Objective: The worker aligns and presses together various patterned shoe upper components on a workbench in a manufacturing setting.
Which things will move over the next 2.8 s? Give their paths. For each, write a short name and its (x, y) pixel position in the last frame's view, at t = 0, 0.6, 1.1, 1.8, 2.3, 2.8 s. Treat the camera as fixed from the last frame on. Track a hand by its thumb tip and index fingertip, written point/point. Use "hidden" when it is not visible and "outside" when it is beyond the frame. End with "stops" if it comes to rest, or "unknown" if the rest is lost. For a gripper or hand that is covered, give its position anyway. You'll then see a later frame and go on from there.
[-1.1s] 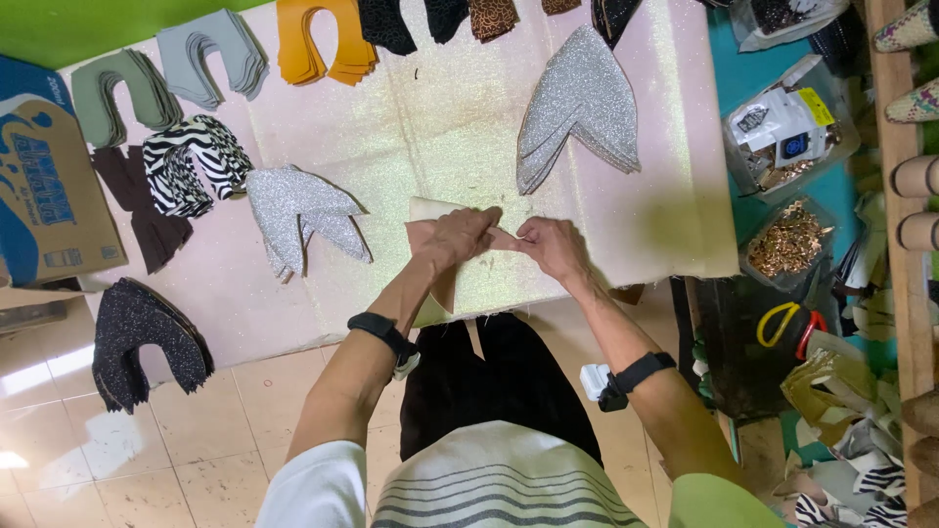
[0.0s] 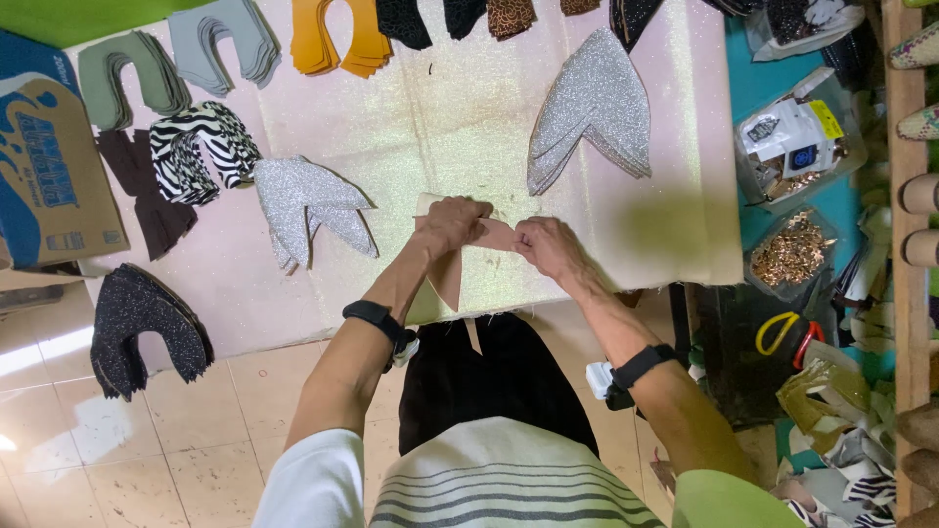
left hand: (482, 234)/(483, 223) (488, 234)/(482, 230) (489, 235)/(481, 232) (459, 239)/(463, 223) (462, 255)/(451, 229) (449, 231)/(439, 217)
right hand: (513, 248)/(520, 246) (504, 253)/(513, 249) (498, 254)/(503, 249) (489, 251)/(497, 247) (486, 250)/(491, 246) (480, 250)/(492, 244)

